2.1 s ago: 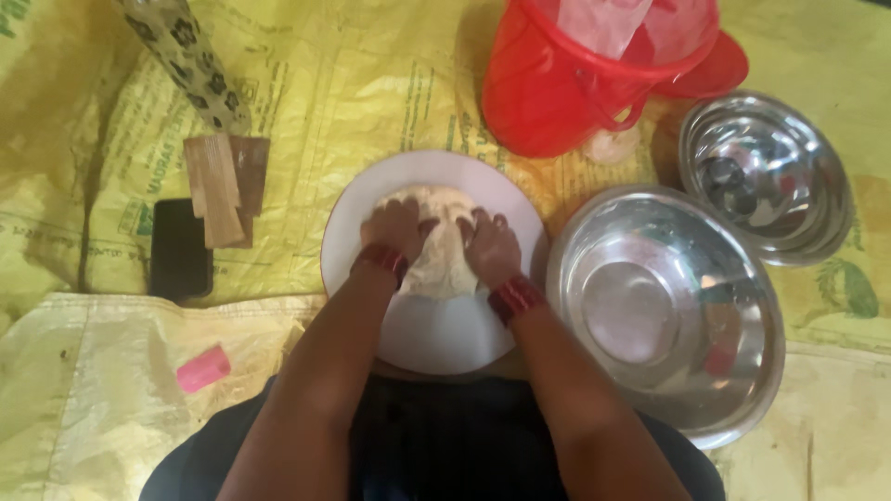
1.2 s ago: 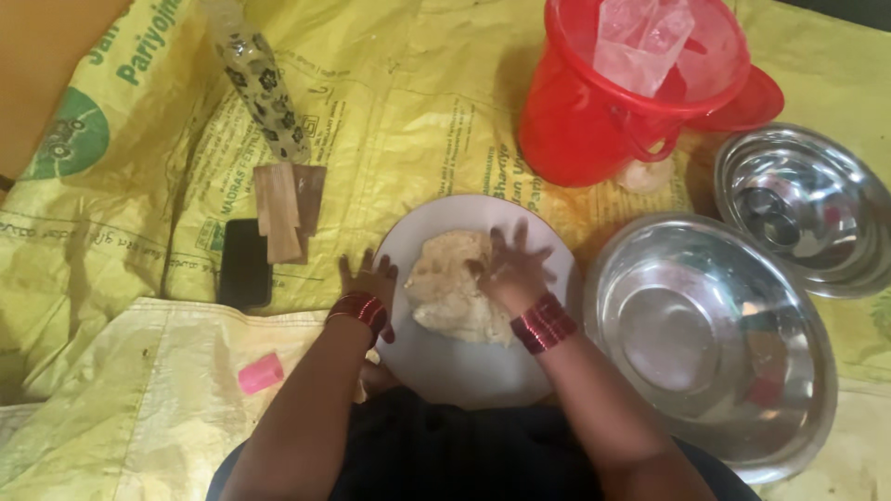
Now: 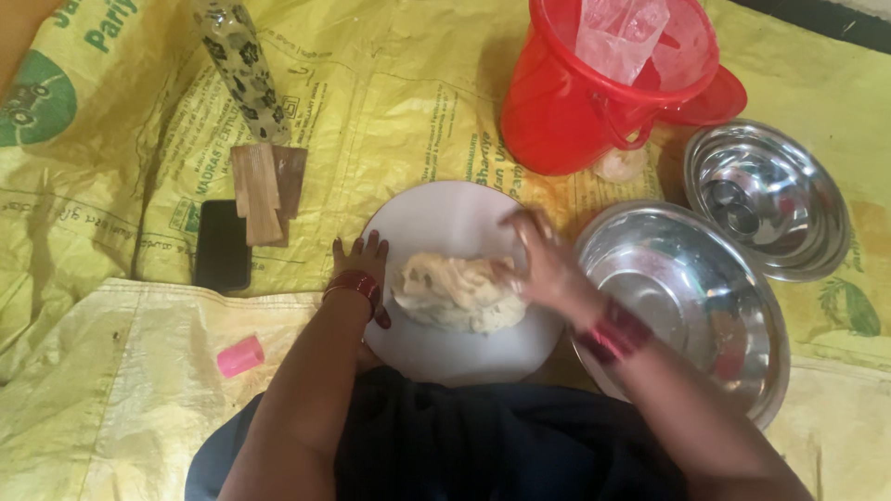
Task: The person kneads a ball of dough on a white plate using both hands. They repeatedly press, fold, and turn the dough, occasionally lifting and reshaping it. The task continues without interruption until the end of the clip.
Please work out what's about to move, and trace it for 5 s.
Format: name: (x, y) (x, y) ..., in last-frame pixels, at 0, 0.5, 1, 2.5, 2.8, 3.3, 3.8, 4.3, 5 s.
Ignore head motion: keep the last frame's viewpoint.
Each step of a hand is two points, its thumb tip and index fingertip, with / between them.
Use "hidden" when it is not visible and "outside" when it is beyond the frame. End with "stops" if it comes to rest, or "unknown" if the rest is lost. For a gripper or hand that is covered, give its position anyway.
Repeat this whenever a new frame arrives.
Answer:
pale dough ball: (457, 292) (458, 291) (559, 252) (453, 274) (439, 284) (445, 265) (473, 238) (624, 131) (485, 262)
right hand: (484, 271)/(497, 226) (431, 324)/(404, 280) (584, 231)/(590, 217) (463, 219)/(486, 204) (433, 301)/(445, 236) (444, 300)/(447, 256) (485, 237)/(496, 215) (611, 223)/(666, 177) (507, 184)/(509, 171)

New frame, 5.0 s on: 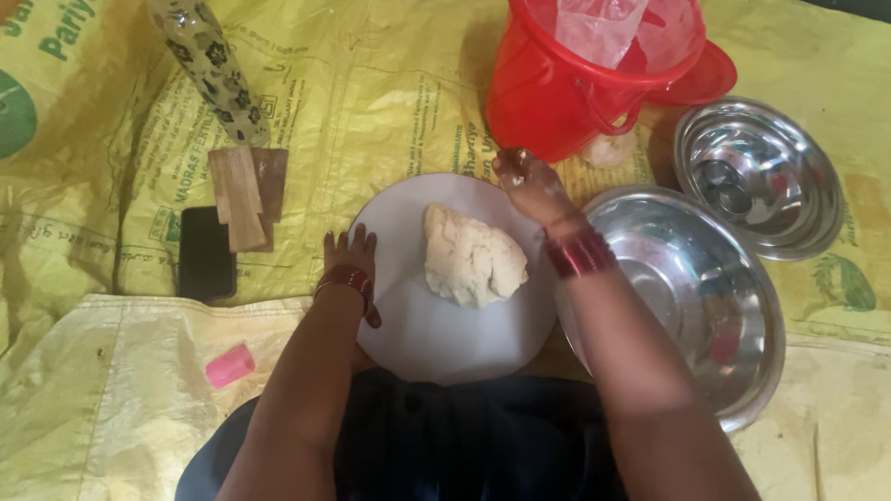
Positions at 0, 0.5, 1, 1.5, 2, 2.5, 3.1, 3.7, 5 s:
pale dough ball: (472, 256) (452, 286) (450, 264) (449, 266) (483, 216) (449, 264) (453, 249) (479, 219) (472, 310)
right hand: (491, 175)/(493, 160) (431, 329)/(427, 259) (436, 291)/(443, 234) (439, 282)/(443, 238) (492, 264)/(514, 205) (508, 272)/(510, 255) (412, 297)/(408, 265) (483, 195)/(496, 188) (468, 365)/(446, 321)

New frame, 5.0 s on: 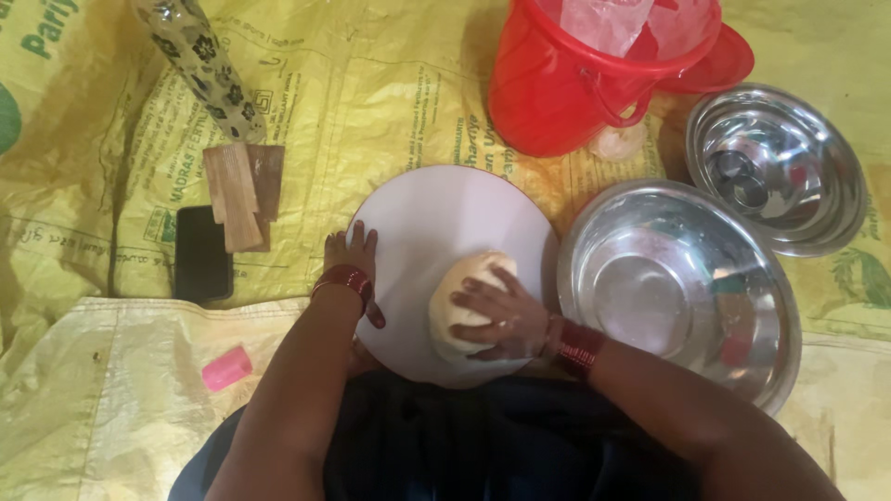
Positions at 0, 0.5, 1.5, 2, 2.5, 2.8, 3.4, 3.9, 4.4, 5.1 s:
pale dough ball: (472, 303) (465, 193) (437, 265) (479, 255) (452, 202) (453, 257) (475, 262) (488, 189) (451, 237) (442, 253)
left hand: (374, 326)/(373, 225) (379, 326)/(376, 225) (381, 327)/(378, 225) (389, 328)/(380, 226) (391, 326)/(382, 223) (394, 328)/(383, 225) (392, 329)/(382, 225) stops
right hand: (469, 360)/(445, 316) (459, 170)/(489, 156) (413, 239)/(411, 197) (473, 288)/(473, 254) (416, 198)/(425, 168) (471, 313)/(455, 296) (449, 322)/(439, 280) (486, 160)/(506, 149) (428, 304)/(421, 263) (410, 232)/(420, 209)

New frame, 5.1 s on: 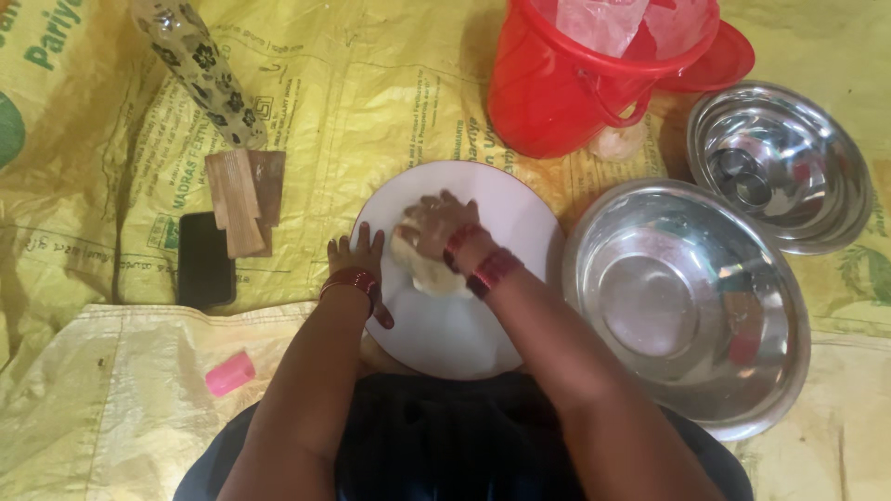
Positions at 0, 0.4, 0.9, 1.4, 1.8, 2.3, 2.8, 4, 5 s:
pale dough ball: (439, 255) (460, 281) (474, 199) (449, 256) (449, 258) (467, 286) (494, 204) (455, 260) (465, 255)
right hand: (407, 234)/(416, 211) (463, 324)/(463, 284) (467, 188)/(495, 167) (458, 318)/(438, 277) (429, 187)/(433, 191) (445, 332)/(427, 317) (510, 182)/(514, 160) (403, 264)/(409, 242) (458, 197)/(449, 171)

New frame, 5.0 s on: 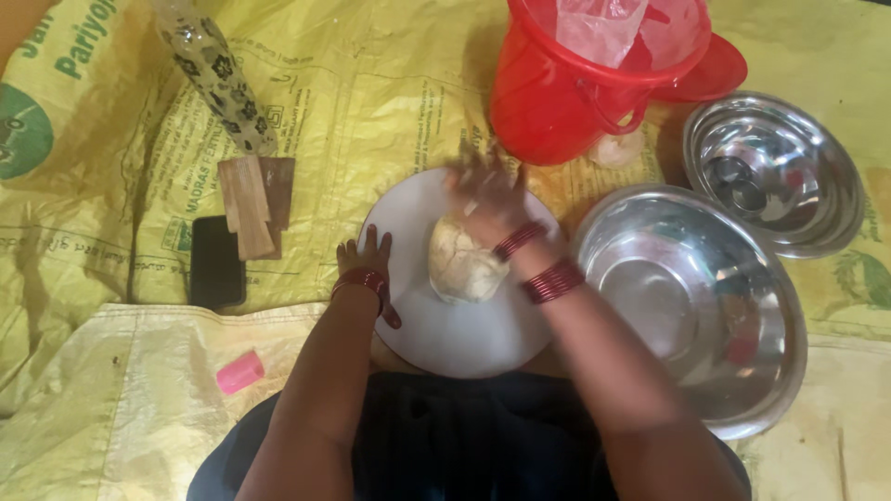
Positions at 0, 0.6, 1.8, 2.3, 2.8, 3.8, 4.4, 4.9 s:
pale dough ball: (468, 256) (471, 268) (465, 282) (467, 296) (508, 210) (463, 266) (456, 307) (536, 229)
left hand: (394, 328)/(389, 230) (395, 326)/(391, 227) (396, 330)/(389, 229) (394, 328)/(390, 230) (402, 328)/(393, 228) (396, 340)/(387, 249) stops
right hand: (461, 200)/(453, 175) (459, 313)/(452, 275) (494, 299)/(484, 286) (440, 348)/(421, 312) (505, 175)/(530, 170) (483, 183)/(487, 169) (439, 331)/(418, 299) (526, 226)/(563, 197)

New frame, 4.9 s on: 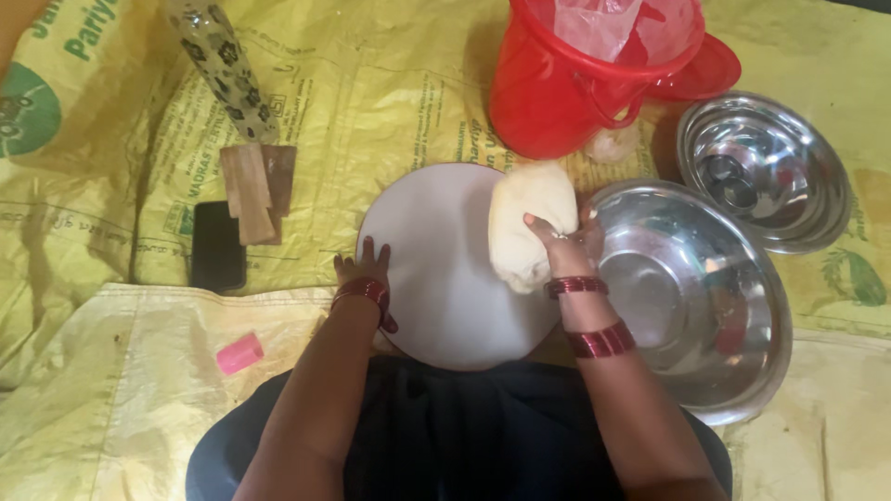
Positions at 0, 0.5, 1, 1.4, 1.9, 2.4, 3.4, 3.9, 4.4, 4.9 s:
pale dough ball: (533, 225) (465, 259) (461, 269) (471, 260) (473, 208) (460, 274) (468, 247) (460, 272) (461, 265) (463, 234)
left hand: (392, 337)/(387, 243) (394, 334)/(387, 243) (394, 335)/(388, 243) (398, 336)/(392, 245) (400, 334)/(398, 241) (397, 260)/(384, 249) (470, 188)/(455, 202) (469, 305)/(458, 240) (464, 291)/(457, 234) (473, 212)/(450, 199)
right hand: (524, 219)/(560, 193) (448, 298)/(441, 259) (434, 281)/(447, 240) (414, 289)/(417, 244) (455, 168)/(461, 170) (429, 321)/(418, 289) (479, 195)/(484, 203) (471, 284)/(486, 248) (465, 269)/(484, 236) (478, 194)/(493, 200)

